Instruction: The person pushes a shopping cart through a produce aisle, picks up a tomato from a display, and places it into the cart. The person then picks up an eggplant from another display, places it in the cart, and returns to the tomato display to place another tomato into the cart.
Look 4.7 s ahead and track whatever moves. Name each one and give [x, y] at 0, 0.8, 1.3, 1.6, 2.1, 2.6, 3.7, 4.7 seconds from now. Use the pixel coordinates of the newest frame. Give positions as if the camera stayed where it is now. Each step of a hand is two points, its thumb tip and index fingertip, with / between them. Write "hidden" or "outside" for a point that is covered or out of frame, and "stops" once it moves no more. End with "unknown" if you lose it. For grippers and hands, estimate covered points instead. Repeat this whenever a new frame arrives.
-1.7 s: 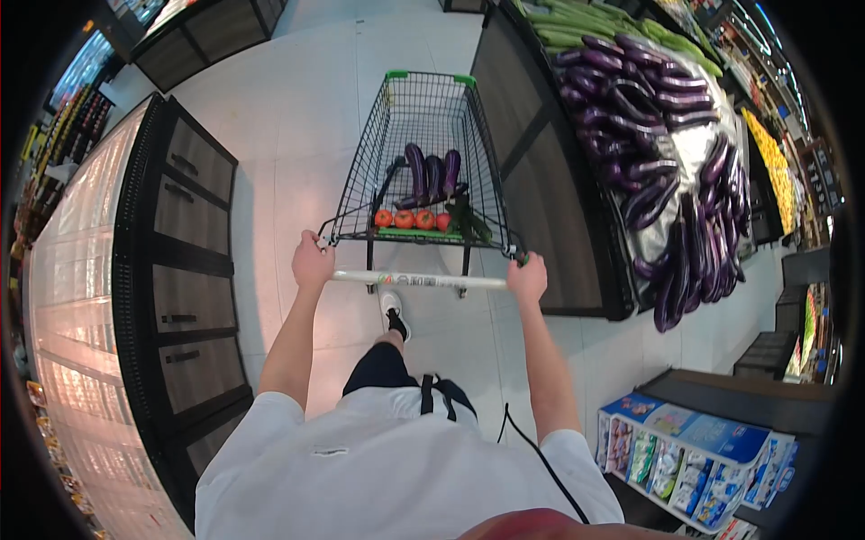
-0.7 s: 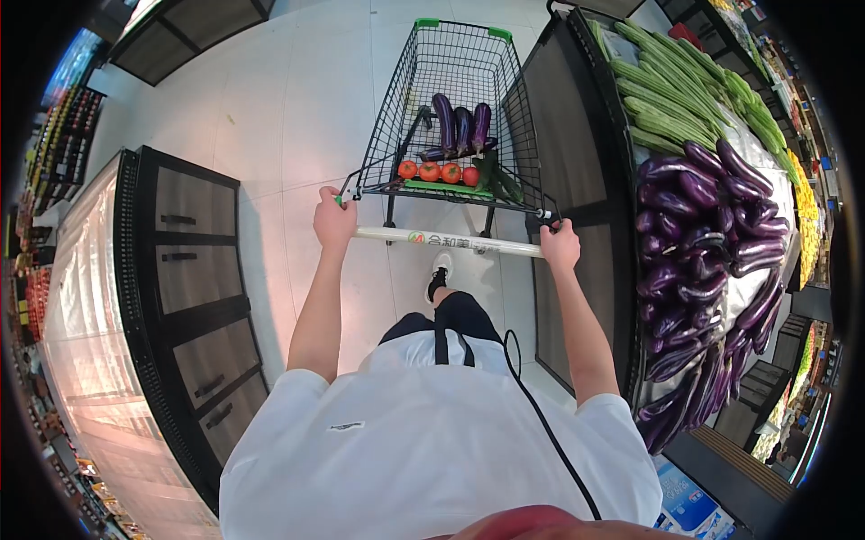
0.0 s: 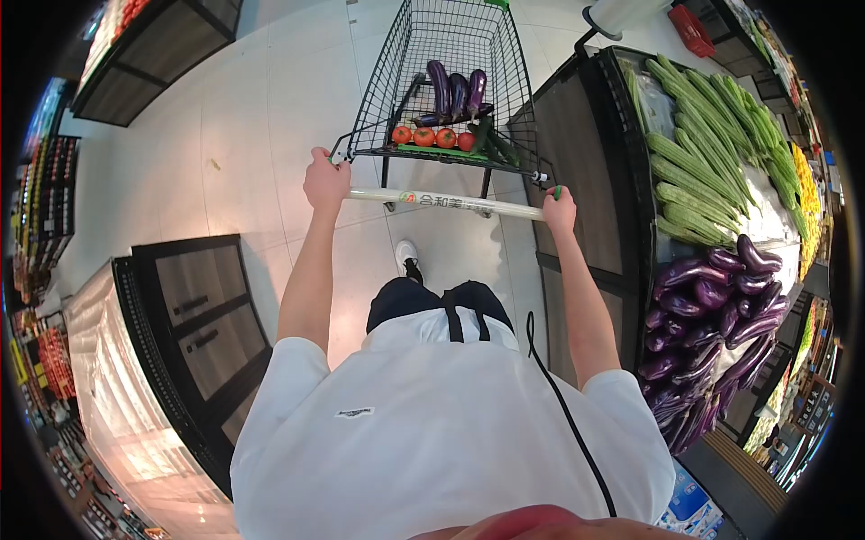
shopping cart with green trim: [447, 101] [448, 6] outside outside outside outside outside outside
left hand: [342, 166]/[326, 158] [355, 30]/[346, 32] outside outside outside outside outside outside
right hand: [550, 196]/[550, 193] [527, 88]/[532, 90] [507, 38]/[511, 43] [502, 20]/[502, 26] outside/[522, 3] outside outside outside/[687, 7]

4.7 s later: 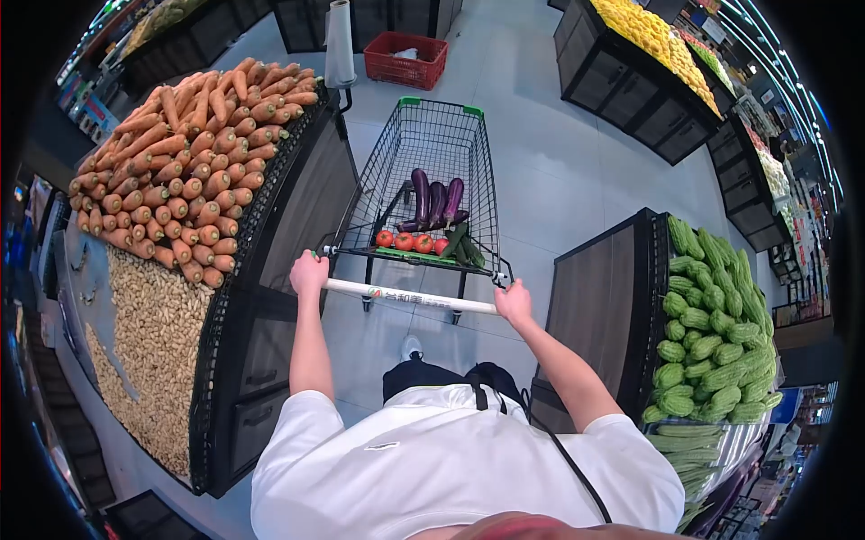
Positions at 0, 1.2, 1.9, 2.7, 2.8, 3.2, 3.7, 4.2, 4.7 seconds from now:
shopping cart with green trim: [427, 202] [422, 61] [401, 26] [356, 8] [343, 8] [304, 12] [274, 15] [242, 31] [219, 41]
left hand: [322, 259]/[315, 262] [405, 119]/[403, 128] [410, 72]/[411, 80] [378, 33]/[380, 40] [364, 31]/[366, 37] [311, 37]/[312, 44] [283, 32]/[284, 37] [246, 46]/[246, 51] [230, 50]/[230, 52]
right hand: [499, 290]/[513, 288] [506, 77]/[512, 79] [467, 26]/[469, 25] outside outside outside [312, 1]/[316, 1] [281, 13]/[284, 12] [254, 20]/[256, 20]

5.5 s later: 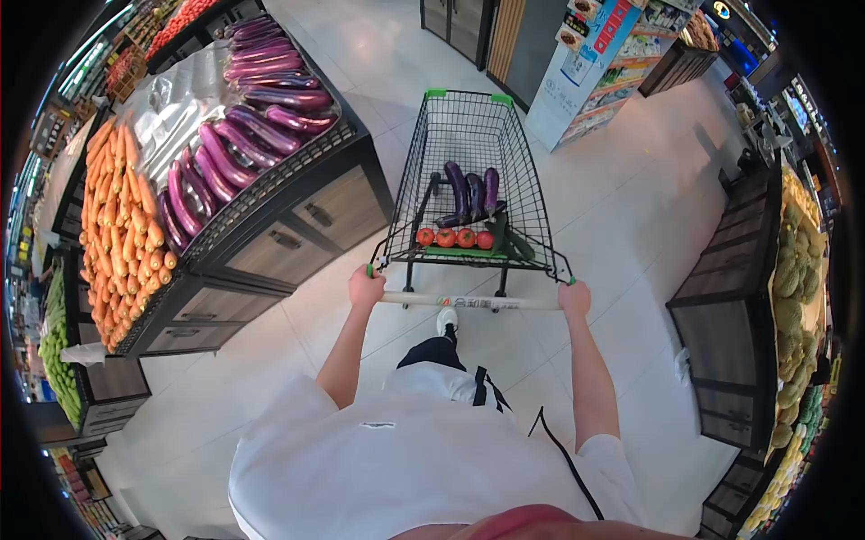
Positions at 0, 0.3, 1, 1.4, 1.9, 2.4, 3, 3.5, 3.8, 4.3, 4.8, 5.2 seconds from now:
shopping cart with green trim: [466, 192] [470, 153] [476, 75] [449, 43] [412, 28] [397, 45] [389, 25] [387, 37] stops
long purple eggplant: [458, 189] [458, 189] [458, 189] [458, 189] [458, 189] [458, 189] [458, 189] [458, 189] [458, 189] [458, 189] [387, 61] [388, 56]
left hand: [380, 277]/[375, 277] [384, 243]/[377, 242] [423, 158]/[410, 162] [420, 109]/[408, 112] [448, 58]/[447, 68] [420, 45]/[419, 48] [432, 13]/[411, 17] [422, 23]/[414, 27] [412, 8]/[410, 10] [399, 15]/[402, 20] [383, 54]/[393, 61] [382, 47]/[395, 52]
right hand: [563, 284]/[568, 288] [566, 241]/[572, 246] [569, 116]/[577, 119] [538, 69]/[545, 70] [494, 51]/[496, 47] [473, 28]/[469, 35] outside/[426, 1] [396, 6]/[386, 6] [379, 4]/[362, 5] [386, 20]/[381, 27] [380, 51]/[372, 59] [384, 43]/[377, 53]

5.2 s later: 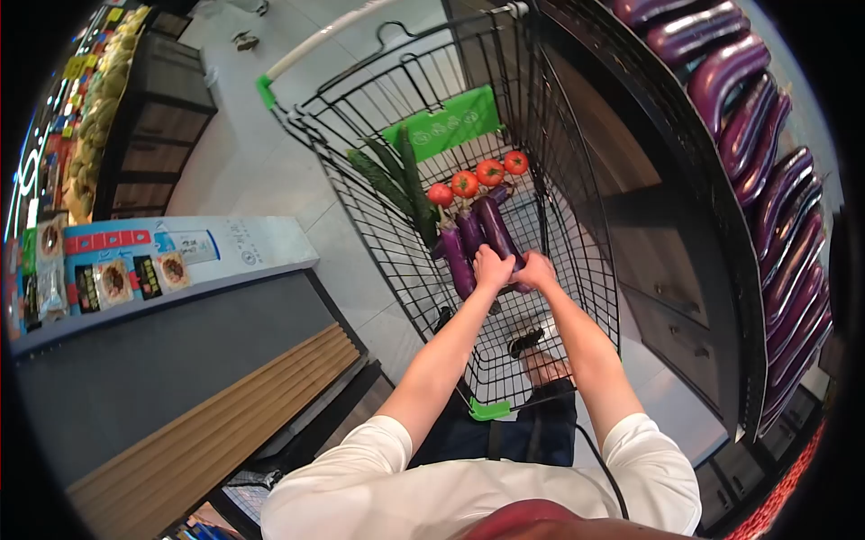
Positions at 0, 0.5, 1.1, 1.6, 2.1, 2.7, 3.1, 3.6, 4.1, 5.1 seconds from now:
long purple eggplant: [496, 236] [523, 301] [582, 421] [657, 449] [737, 419] [779, 357] [791, 344] [795, 333] [790, 321] [794, 324]
left hand: [510, 258]/[486, 248] [493, 362]/[487, 332] outside/[586, 525] outside/[668, 530] [751, 491]/[760, 468] [802, 434]/[807, 419] unknown
right hand: [510, 283]/[525, 265] [483, 412]/[499, 386] outside/[580, 532] outside [734, 505]/[752, 482] [792, 448]/[805, 422] [798, 433]/[809, 409] unknown

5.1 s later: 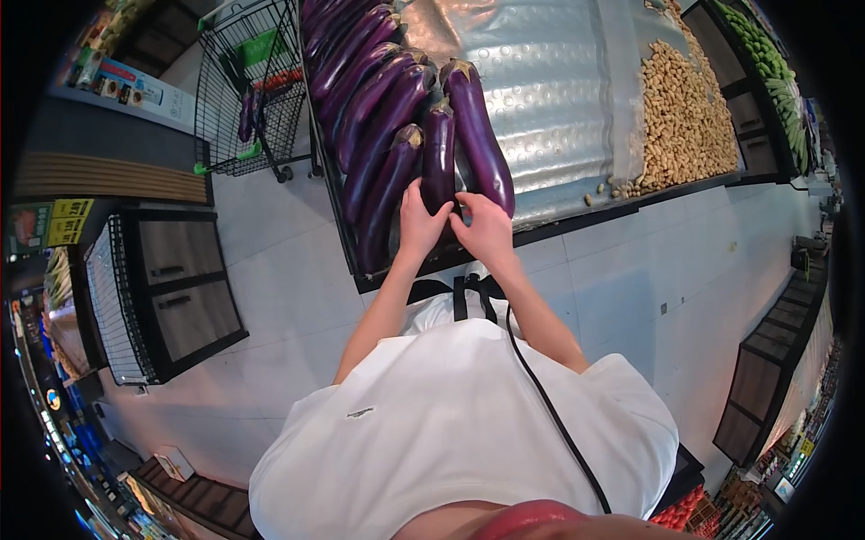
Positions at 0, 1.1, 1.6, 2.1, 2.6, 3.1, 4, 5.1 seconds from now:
left hand: [451, 203]/[420, 179] [463, 196]/[447, 150] [463, 188]/[452, 146] [466, 218]/[458, 184] [412, 278]/[409, 273] [308, 310]/[308, 306] [180, 318]/[186, 320] [137, 153]/[139, 161]
right hand: [457, 211]/[466, 193] [483, 177]/[506, 146] [485, 179]/[507, 153] [482, 179]/[508, 153] [504, 154]/[513, 145] [340, 291]/[340, 290] [226, 254]/[227, 248] [192, 138]/[199, 143]

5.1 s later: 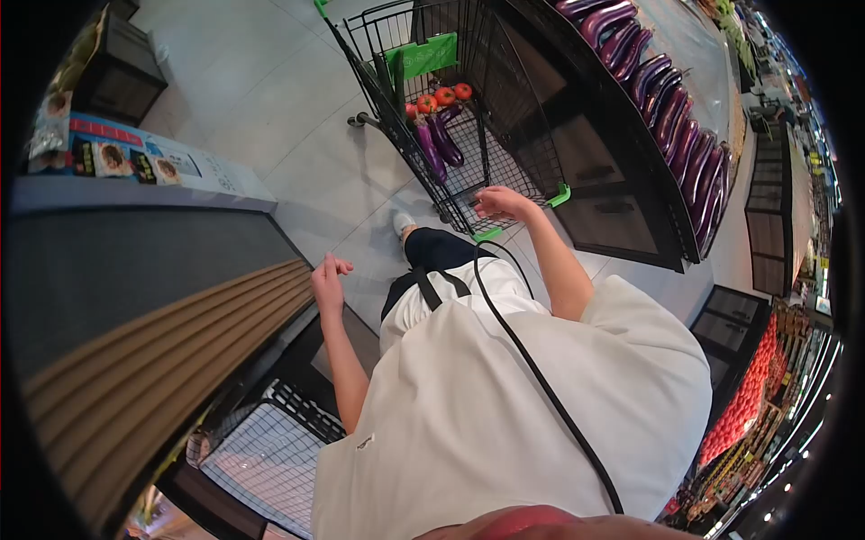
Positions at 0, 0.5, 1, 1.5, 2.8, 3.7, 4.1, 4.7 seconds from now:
shopping cart with green trim: [446, 121] [444, 104] [446, 76] [442, 74] [484, 156] [567, 253] [596, 284] [633, 313]
left hand: [334, 254]/[344, 267] [289, 104]/[291, 108] outside [347, 12]/outside [455, 36]/[459, 42] [519, 152]/[516, 156] [567, 217]/[567, 219] [612, 290]/[611, 289]
right hand: [478, 195]/[477, 200] [394, 100]/[410, 105] [355, 74]/[374, 81] [340, 3]/[346, 4] [356, 100]/[361, 107] [473, 270]/[478, 273] [523, 326]/[524, 326] [587, 373]/[587, 374]

